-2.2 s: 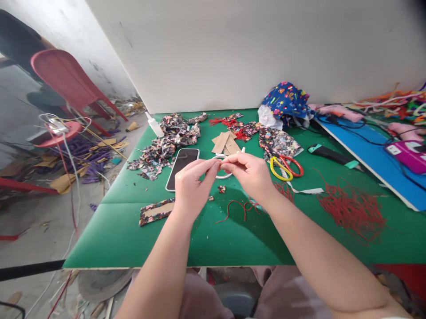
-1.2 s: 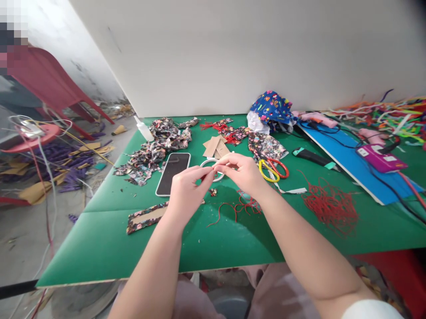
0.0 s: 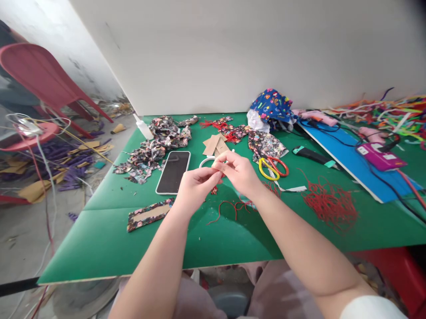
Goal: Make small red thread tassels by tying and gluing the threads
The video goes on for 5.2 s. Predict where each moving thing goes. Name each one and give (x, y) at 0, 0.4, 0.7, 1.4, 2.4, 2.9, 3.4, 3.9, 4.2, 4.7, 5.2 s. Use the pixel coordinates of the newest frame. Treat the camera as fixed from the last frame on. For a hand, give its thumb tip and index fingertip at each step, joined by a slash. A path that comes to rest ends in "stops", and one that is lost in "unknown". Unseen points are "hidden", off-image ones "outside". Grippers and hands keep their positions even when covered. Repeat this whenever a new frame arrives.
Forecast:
small red thread tassel: (219, 178) (204, 174) (204, 177) (208, 174) hidden hidden hidden (225, 185) (229, 188) (226, 188) hidden
left hand: (221, 175)/(222, 181) (206, 162)/(209, 163) (207, 163)/(211, 164) (210, 163)/(213, 163) (221, 172)/(221, 180) (225, 174)/(226, 182) (216, 167)/(217, 165) (232, 174)/(232, 172) (234, 176)/(233, 172) (232, 176)/(230, 174) (247, 192)/(247, 193)
right hand: (212, 164)/(215, 169) (213, 162)/(210, 167) (208, 169)/(208, 170) (206, 171)/(209, 174) (214, 166)/(214, 167) (215, 162)/(216, 165) (220, 158)/(215, 159) (228, 181)/(225, 179) (232, 184)/(231, 184) (230, 186)/(225, 187) (245, 185)/(241, 181)

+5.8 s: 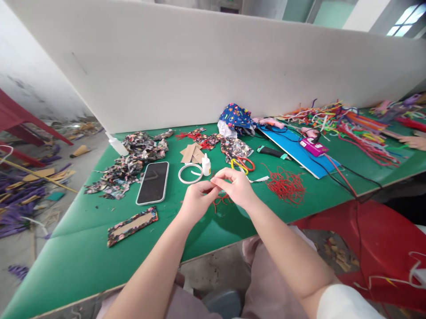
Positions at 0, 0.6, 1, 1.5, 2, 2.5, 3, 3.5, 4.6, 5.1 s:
left hand: (220, 188)/(218, 199) (211, 177)/(214, 178) (209, 176)/(212, 179) (208, 177)/(212, 178) (206, 175)/(210, 177) (207, 174)/(209, 177) (206, 174)/(209, 176) (206, 174)/(210, 176) (205, 173)/(209, 176) (203, 173)/(206, 178)
right hand: (213, 179)/(213, 183) (209, 182)/(210, 183) (210, 183)/(211, 186) (211, 182)/(211, 185) (211, 183)/(211, 186) (212, 183)/(212, 186) (213, 182)/(213, 185) (213, 184)/(214, 187) (214, 183)/(209, 180) (211, 187)/(207, 185)

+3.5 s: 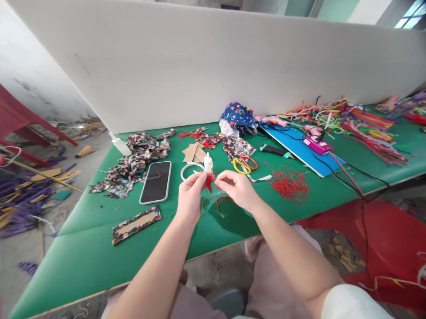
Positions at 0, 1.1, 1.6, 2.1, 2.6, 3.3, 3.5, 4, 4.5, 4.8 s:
right hand: (216, 183)/(217, 186) (217, 182)/(211, 179) (213, 187)/(209, 184) (215, 187)/(206, 182) (213, 188)/(211, 182) (213, 189)/(218, 187) (213, 190)/(217, 188) (211, 192)/(217, 192) (211, 194)/(216, 194) (210, 195)/(218, 196)

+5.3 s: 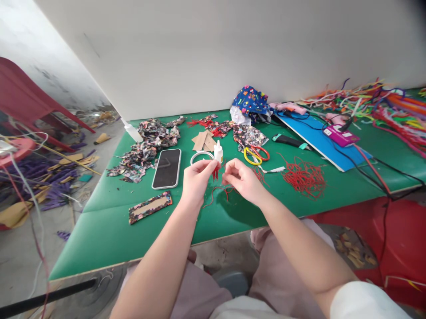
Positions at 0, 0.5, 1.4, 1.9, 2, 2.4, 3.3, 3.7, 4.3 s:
small red thread tassel: (216, 172) (215, 172) (225, 174) (224, 176) (224, 176) (223, 175) (216, 175) stops
left hand: (218, 161)/(219, 165) (217, 162)/(214, 160) (227, 165)/(225, 165) (225, 166)/(223, 166) (224, 166)/(222, 166) (223, 164)/(221, 165) (216, 160)/(213, 160) stops
right hand: (223, 175)/(227, 175) (224, 175)/(221, 172) (222, 171)/(221, 171) (222, 173)/(221, 173) (223, 173)/(221, 174) (223, 174)/(219, 171) (224, 173)/(222, 172) (227, 172)/(223, 165) (222, 180)/(221, 174)

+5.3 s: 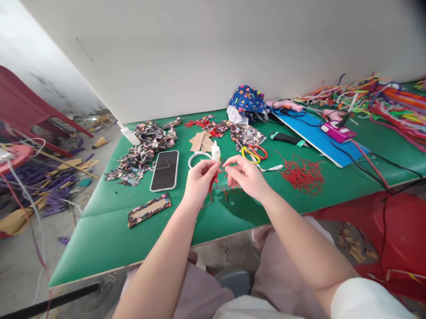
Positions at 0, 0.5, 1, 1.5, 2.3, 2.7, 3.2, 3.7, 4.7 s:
small red thread tassel: (215, 177) (221, 183) (232, 175) (233, 174) (228, 177) (226, 176) (227, 175) (224, 175) (220, 167)
left hand: (221, 164)/(219, 166) (228, 170)/(223, 153) (217, 164)/(217, 166) (236, 182)/(232, 183) (225, 173)/(225, 175) (224, 172)/(223, 176) (224, 175)/(226, 176) (222, 172)/(224, 172) (219, 168)/(217, 163)
right hand: (226, 168)/(224, 167) (226, 169)/(223, 170) (229, 163)/(229, 166) (232, 160)/(232, 163) (231, 162)/(230, 164) (230, 163)/(231, 165) (231, 161)/(232, 164) (231, 161)/(233, 163) (228, 164)/(228, 166)

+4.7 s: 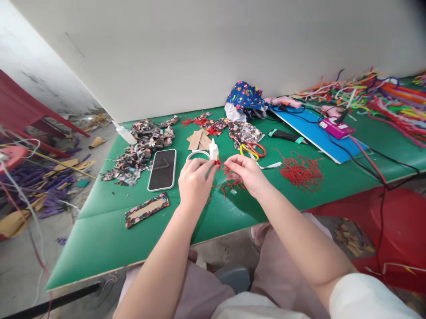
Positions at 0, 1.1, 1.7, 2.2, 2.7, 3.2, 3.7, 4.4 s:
small red thread tassel: (218, 165) (219, 172) (216, 174) (207, 172) (206, 177) (208, 179) stops
left hand: (217, 166)/(214, 161) (217, 172)/(216, 171) (215, 169)/(214, 163) (208, 160)/(205, 162) (210, 162)/(208, 164) stops
right hand: (226, 162)/(226, 164) (224, 164)/(225, 167) (222, 166)/(223, 168) (215, 175)/(215, 177) (210, 183)/(210, 185) (211, 185)/(210, 188) (210, 185)/(209, 186) (209, 186)/(209, 190)

